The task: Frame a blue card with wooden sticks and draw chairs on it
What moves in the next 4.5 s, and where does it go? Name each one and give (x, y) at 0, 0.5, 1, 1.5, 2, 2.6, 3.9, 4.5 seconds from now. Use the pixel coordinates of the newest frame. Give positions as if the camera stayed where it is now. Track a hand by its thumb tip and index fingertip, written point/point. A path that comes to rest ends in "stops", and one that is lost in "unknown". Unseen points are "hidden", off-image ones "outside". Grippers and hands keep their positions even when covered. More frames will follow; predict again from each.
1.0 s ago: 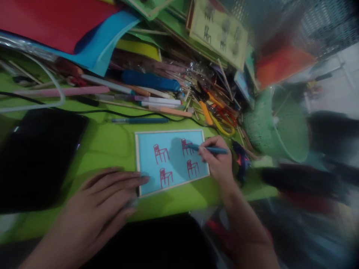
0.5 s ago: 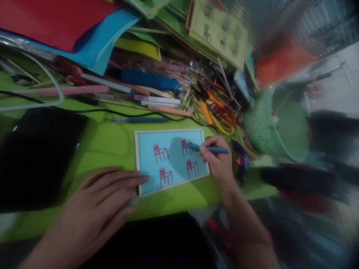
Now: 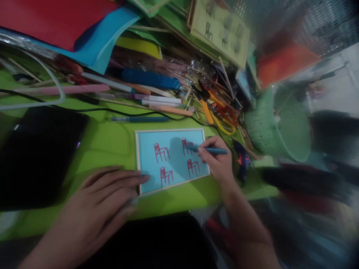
blue pen: (209, 149) (208, 149) (207, 148) (213, 147) (217, 146) (229, 146) (230, 166) (221, 168)
left hand: (131, 203)/(142, 195) (132, 201)/(143, 194) (131, 201)/(142, 196) (128, 201)/(141, 196) (128, 201)/(141, 197) (133, 198)/(137, 197) (139, 181)/(148, 169) (140, 182)/(148, 169)
right hand: (198, 148)/(202, 149) (198, 147)/(202, 148) (197, 147)/(201, 148) (204, 144)/(208, 146) (208, 142)/(212, 144) (225, 143)/(222, 140) (223, 164)/(222, 162) (210, 166)/(213, 167)

